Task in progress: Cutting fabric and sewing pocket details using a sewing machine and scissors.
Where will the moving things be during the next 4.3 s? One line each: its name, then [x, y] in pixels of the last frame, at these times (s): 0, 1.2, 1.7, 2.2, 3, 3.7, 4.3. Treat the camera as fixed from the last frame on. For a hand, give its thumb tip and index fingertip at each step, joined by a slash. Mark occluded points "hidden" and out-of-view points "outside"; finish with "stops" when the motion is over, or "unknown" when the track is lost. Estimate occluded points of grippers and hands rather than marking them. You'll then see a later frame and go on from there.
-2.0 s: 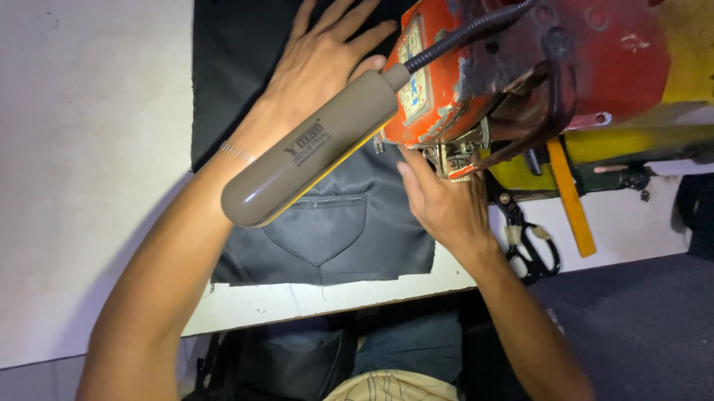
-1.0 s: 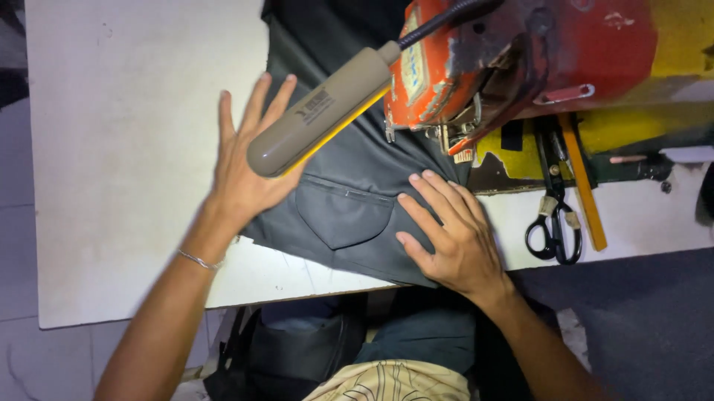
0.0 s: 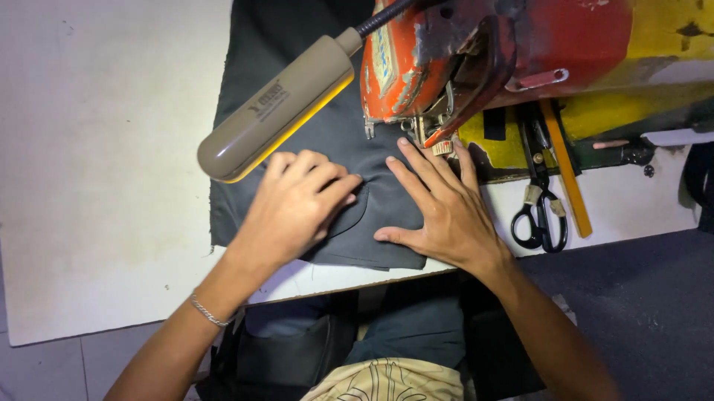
dark gray fabric panel with pocket flap: [307, 33] [323, 63] [321, 69] [311, 90] [310, 99] [327, 94] [310, 44]
left hand: [346, 190]/[349, 176] [349, 198]/[361, 192] [405, 283]/[368, 186] [360, 169]/[341, 185] [368, 171]/[333, 194] [385, 252]/[369, 190] [349, 210]/[362, 201]
right hand: [373, 236]/[389, 161] [383, 235]/[389, 191] [401, 194]/[410, 194] [412, 189]/[415, 189] [383, 192]/[389, 200] [392, 201]/[378, 191] [385, 206]/[376, 187]

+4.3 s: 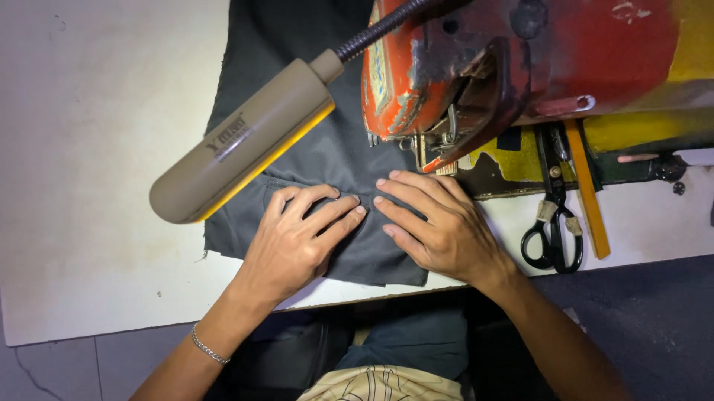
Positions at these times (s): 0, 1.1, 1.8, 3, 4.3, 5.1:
dark gray fabric panel with pocket flap: [307, 45] [298, 41] [302, 22] [317, 16] [319, 3] [313, 7]
left hand: [345, 223]/[360, 214] [341, 181]/[357, 171] [328, 170]/[360, 149] [343, 168]/[367, 158] [348, 166]/[370, 153] [347, 161]/[368, 147]
right hand: [384, 222]/[375, 201] [389, 173]/[380, 154] [389, 225]/[405, 211] [402, 198]/[397, 187] [668, 158]/[700, 148] [637, 171]/[680, 158]

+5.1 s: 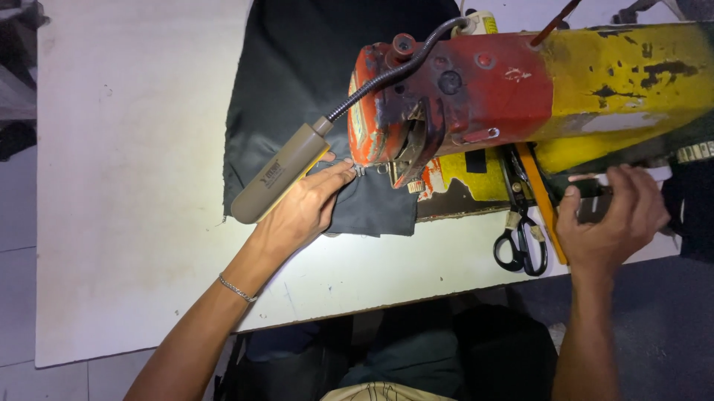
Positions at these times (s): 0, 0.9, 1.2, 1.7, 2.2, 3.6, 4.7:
dark gray fabric panel with pocket flap: [307, 72] [307, 86] [301, 90] [301, 93] [312, 81] [222, 202] [222, 211]
left hand: [338, 188]/[354, 176] [340, 196]/[358, 183] [338, 196]/[355, 191] [338, 197]/[357, 189] [327, 122]/[327, 114] [177, 236]/[130, 178] [369, 253]/[373, 202]
right hand: [574, 185]/[604, 172] [593, 186]/[616, 167] [671, 230]/[667, 212] unknown

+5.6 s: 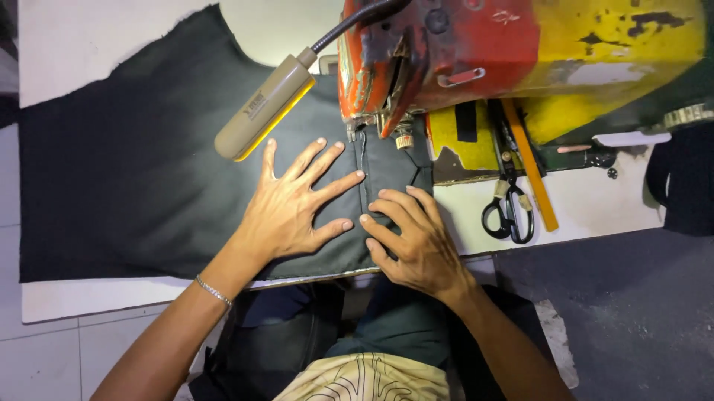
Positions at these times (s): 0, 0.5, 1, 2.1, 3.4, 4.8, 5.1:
dark gray fabric panel with pocket flap: [212, 173] [207, 171] [211, 169] [212, 159] [210, 164] [217, 183] [221, 186]
left hand: [351, 223]/[362, 174] [356, 244]/[359, 223] [367, 226]/[358, 204] [365, 210]/[358, 192] [379, 295]/[375, 233] [172, 247]/[112, 214] [75, 245]/[18, 214]
right hand: [370, 236]/[363, 222] [361, 269]/[363, 221] [373, 199]/[369, 180] [383, 222]/[387, 223] [429, 232]/[424, 225] [368, 235]/[364, 221] [368, 237]/[363, 222]

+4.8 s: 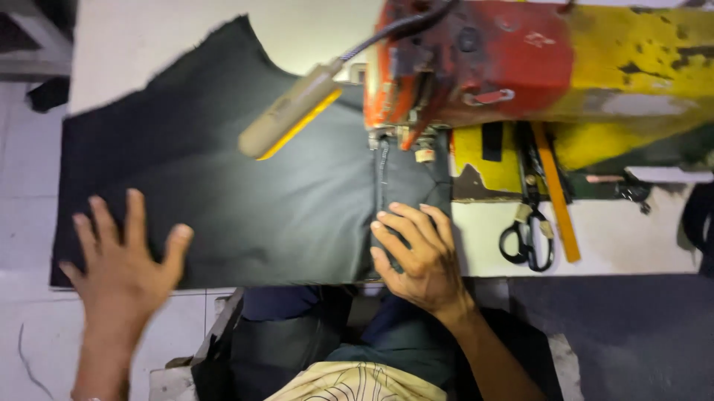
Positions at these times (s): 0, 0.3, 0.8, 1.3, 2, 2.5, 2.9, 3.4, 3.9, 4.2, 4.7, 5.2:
dark gray fabric panel with pocket flap: [234, 178] [238, 182] [221, 191] [227, 168] [230, 152] [230, 152] [226, 154] [231, 156] [228, 153] [224, 156] [225, 161] [230, 146]
left hand: [186, 235]/[135, 198] [98, 223]/[52, 189] [15, 270]/[5, 251] [97, 200]/[55, 164] [369, 190]/[365, 171] [368, 203]/[364, 170] [367, 209]/[367, 164] [366, 199]/[358, 163] [365, 196]/[357, 156] [364, 205]/[369, 176] [362, 204]/[370, 176] [359, 195]/[368, 167]
right hand: [376, 245]/[373, 231] [375, 248]/[371, 232] [373, 245]/[369, 230] [374, 247]/[371, 234] [370, 238]/[373, 223] [369, 238]/[369, 225] [365, 242]/[369, 226] [370, 244]/[372, 225] [372, 241]/[375, 224] [371, 246]/[373, 228] [367, 243]/[371, 226] [366, 232]/[369, 219]

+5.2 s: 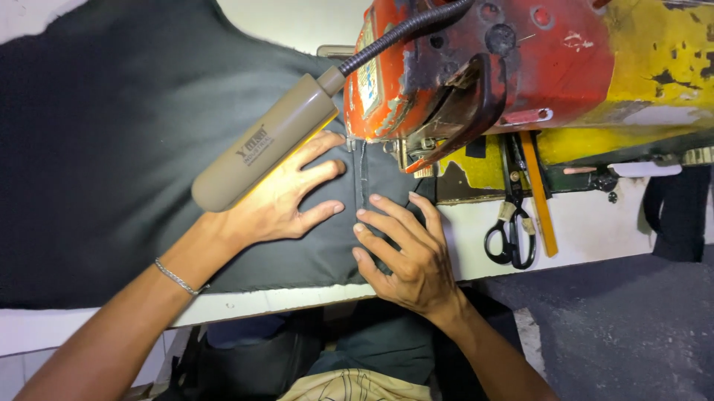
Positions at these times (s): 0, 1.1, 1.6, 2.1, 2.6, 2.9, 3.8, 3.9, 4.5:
dark gray fabric panel with pocket flap: [173, 156] [176, 114] [175, 109] [166, 102] [160, 90] [167, 82] [165, 80] [165, 80] [168, 74]
left hand: [341, 204]/[348, 170] [315, 131]/[328, 106] [341, 190]/[342, 188] [337, 188]/[342, 182] [331, 170]/[335, 168] [351, 161]/[341, 135] [353, 165]/[331, 152] [352, 165]/[332, 152] [343, 169]/[326, 147]
right hand: [352, 248]/[354, 231] [353, 189]/[350, 179] [358, 206]/[357, 176] [361, 205]/[355, 185] [363, 190]/[357, 172] [369, 182]/[359, 158] [366, 185]/[366, 162] [365, 185]/[367, 163] [365, 174]/[372, 160]

